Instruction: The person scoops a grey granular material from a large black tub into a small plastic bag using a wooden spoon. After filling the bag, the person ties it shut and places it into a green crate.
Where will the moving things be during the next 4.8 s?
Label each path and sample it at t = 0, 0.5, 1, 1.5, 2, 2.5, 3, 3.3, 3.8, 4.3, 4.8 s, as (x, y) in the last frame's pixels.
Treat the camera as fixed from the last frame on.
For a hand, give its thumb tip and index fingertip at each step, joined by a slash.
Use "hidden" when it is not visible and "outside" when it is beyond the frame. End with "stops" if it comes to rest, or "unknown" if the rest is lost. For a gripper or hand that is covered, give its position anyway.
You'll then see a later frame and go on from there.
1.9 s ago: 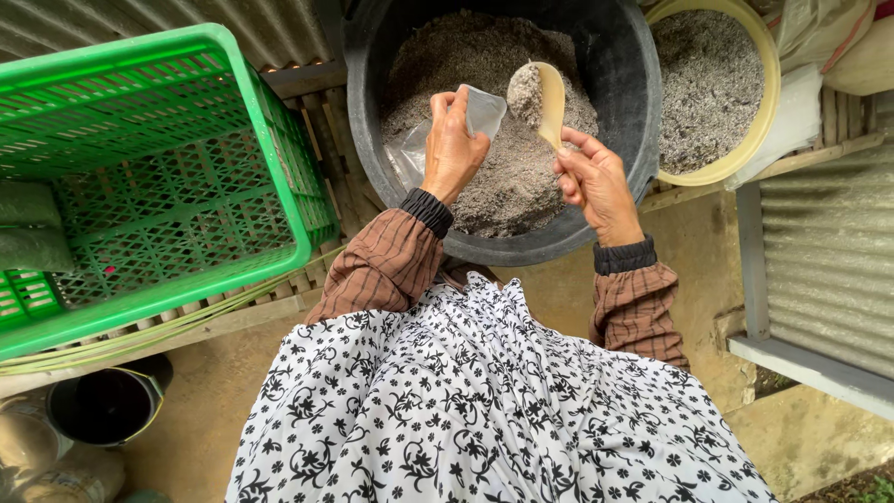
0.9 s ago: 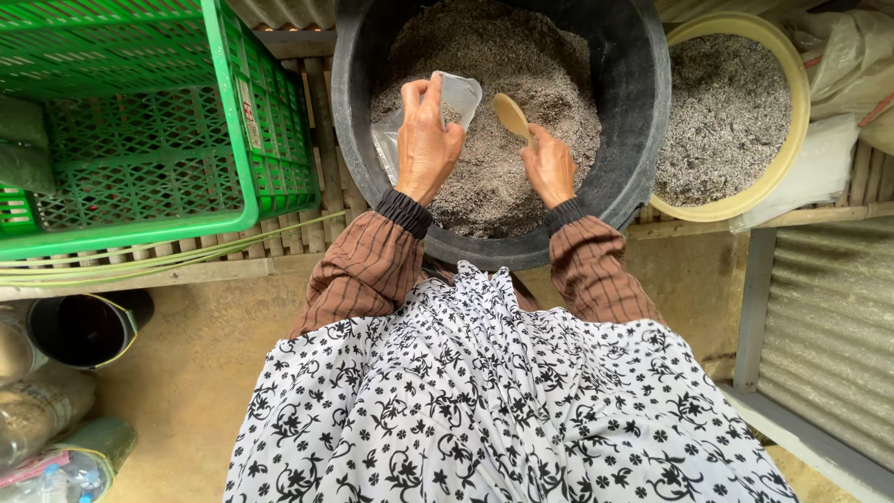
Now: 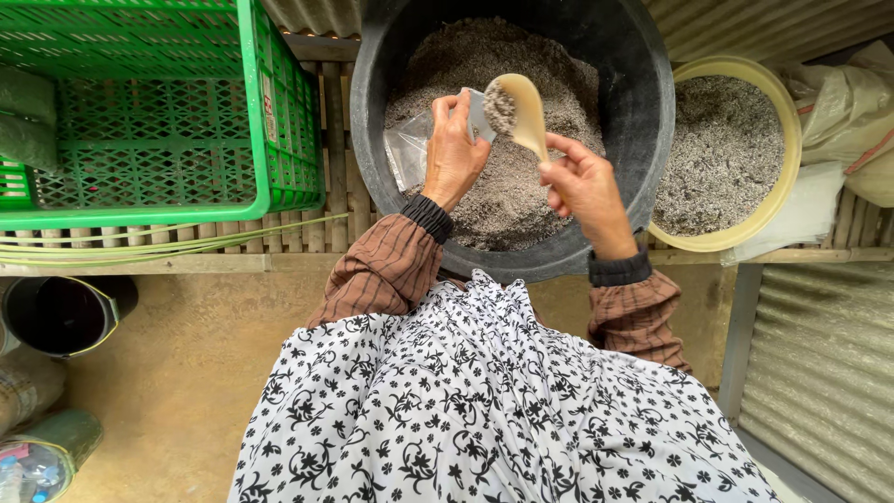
small clear plastic bag: (419, 142) (466, 113) (458, 116) (477, 122) (479, 126) (471, 122) (484, 123) (428, 143) (463, 125) stops
beige wooden spoon: (524, 115) (535, 89) (506, 128) (552, 116) (522, 120) (522, 167) (558, 125) (519, 116) (571, 109) (537, 127) (521, 145)
left hand: (484, 134)/(463, 85) (471, 132)/(454, 81) (457, 136)/(443, 80) (481, 141)/(466, 87) (483, 144)/(467, 90) (471, 140)/(459, 88) (485, 141)/(472, 89) (492, 139)/(473, 89) (466, 144)/(450, 94) stops
right hand: (544, 166)/(543, 137) (538, 158)/(555, 122) (514, 156)/(515, 142) (569, 170)/(568, 145) (533, 181)/(549, 145) (544, 198)/(539, 183) (584, 176)/(578, 154) (526, 170)/(538, 134) (573, 149)/(589, 121) (553, 164)/(557, 143) (539, 176)/(535, 161)

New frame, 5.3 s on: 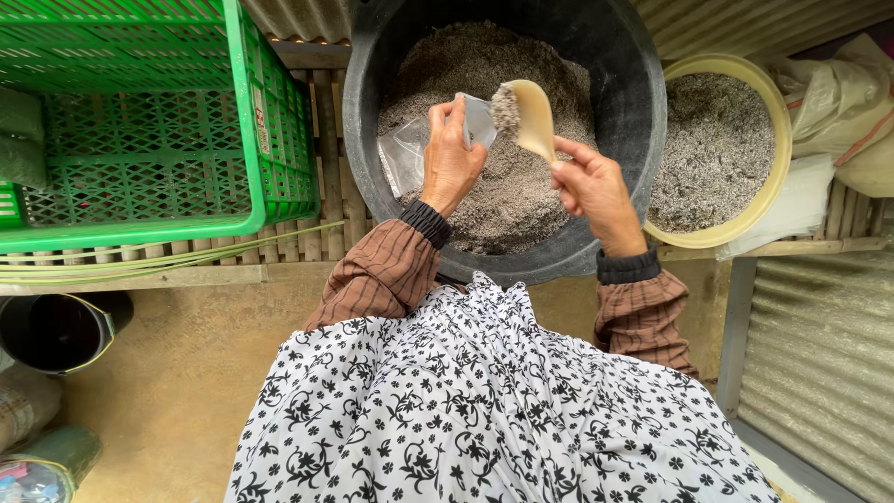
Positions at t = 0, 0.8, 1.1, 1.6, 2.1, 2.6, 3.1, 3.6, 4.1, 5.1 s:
small clear plastic bag: (469, 126) (456, 123) (455, 122) (465, 126) (457, 123) (459, 123) (409, 148) (459, 128) (447, 108) (428, 99)
beige wooden spoon: (531, 120) (517, 161) (515, 152) (511, 118) (506, 133) (519, 145) (505, 117) (502, 91) (453, 32) (491, 146)
left hand: (477, 143)/(457, 90) (461, 142)/(441, 91) (459, 141)/(440, 92) (472, 143)/(450, 93) (465, 143)/(442, 95) (463, 144)/(443, 94) (473, 143)/(446, 93) (463, 148)/(444, 97) (432, 133)/(427, 71) (416, 121)/(405, 56)
right hand: (558, 165)/(553, 141) (536, 183)/(534, 166) (536, 183)/(532, 169) (530, 167)/(534, 133) (523, 164)/(527, 141) (539, 180)/(534, 165) (524, 165)/(524, 139) (530, 142)/(541, 109) (467, 97)/(476, 52) (500, 174)/(498, 162)

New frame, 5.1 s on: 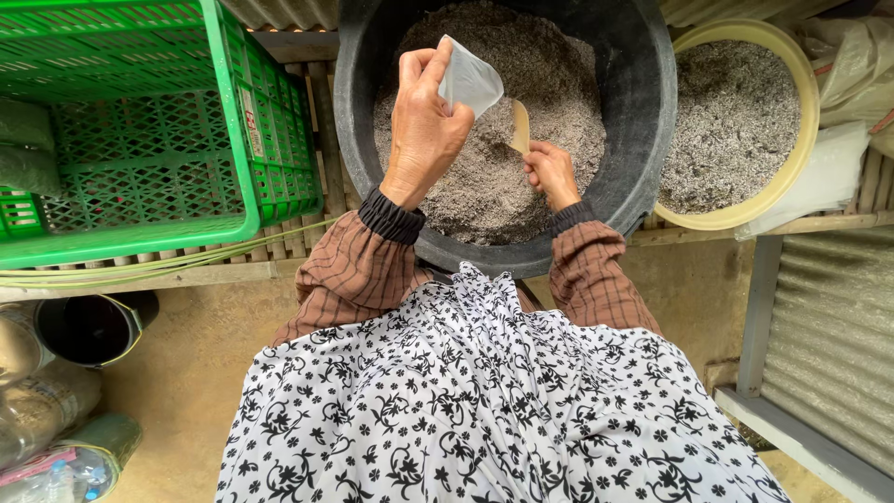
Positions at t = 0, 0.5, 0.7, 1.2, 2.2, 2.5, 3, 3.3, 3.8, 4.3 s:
small clear plastic bag: (468, 81) (506, 82) (518, 86) (518, 87) (502, 85) (504, 84) (538, 89) (533, 96) (524, 84) (516, 84)
beige wooden spoon: (520, 129) (600, 81) (599, 70) (554, 72) (544, 136) (551, 131) (632, 71) (585, 79) (598, 70) (528, 139)
left hand: (455, 104)/(444, 36) (494, 111)/(484, 43) (511, 112)/(500, 46) (511, 104)/(497, 42) (479, 93)/(482, 58) (481, 100)/(483, 51) (525, 115)/(518, 56) (527, 106)/(518, 51) (498, 101)/(509, 51) (496, 104)/(496, 59)
right hand: (529, 157)/(527, 145) (633, 130)/(617, 107) (642, 123)/(623, 94) (584, 134)/(598, 88) (555, 159)/(553, 152) (571, 162)/(564, 150) (671, 132)/(657, 105) (602, 139)/(608, 98) (602, 132)/(615, 101) (541, 167)/(535, 156)

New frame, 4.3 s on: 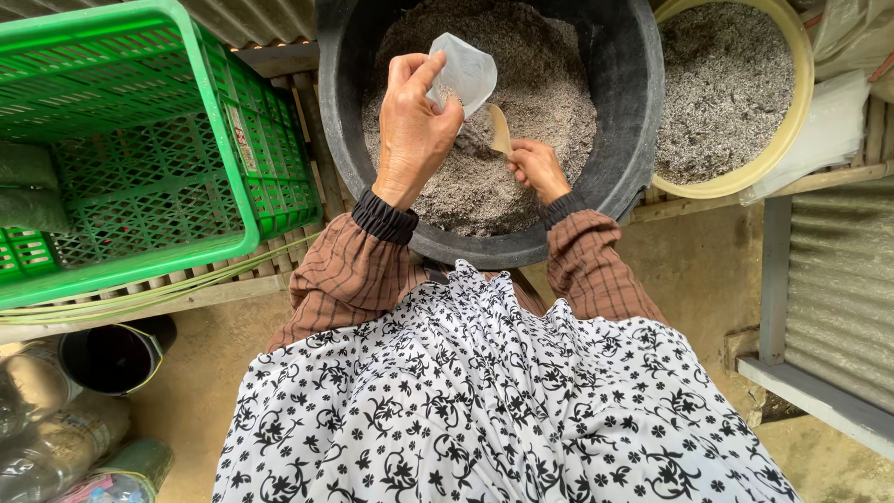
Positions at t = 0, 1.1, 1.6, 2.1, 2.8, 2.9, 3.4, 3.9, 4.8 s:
small clear plastic bag: (462, 77) (497, 76) (487, 62) (468, 64) (494, 57) (493, 62) (466, 58) (455, 68) (496, 65)
beige wooden spoon: (499, 130) (542, 50) (556, 53) (513, 137) (577, 42) (552, 36) (556, 17) (502, 110) (557, 41)
left hand: (446, 100)/(439, 55) (495, 85)/(475, 25) (461, 90)/(466, 41) (449, 81)/(440, 36) (479, 86)/(470, 30) (478, 86)/(470, 29) (447, 82)/(437, 27) (434, 84)/(427, 29) (485, 88)/(474, 34)
right hand: (515, 157)/(509, 146) (569, 109)/(569, 65) (570, 112)/(577, 83) (536, 164)/(528, 153) (625, 92)/(609, 62) (592, 90)/(583, 58) (569, 89)/(582, 52) (512, 137)/(511, 124) (595, 100)/(585, 65)

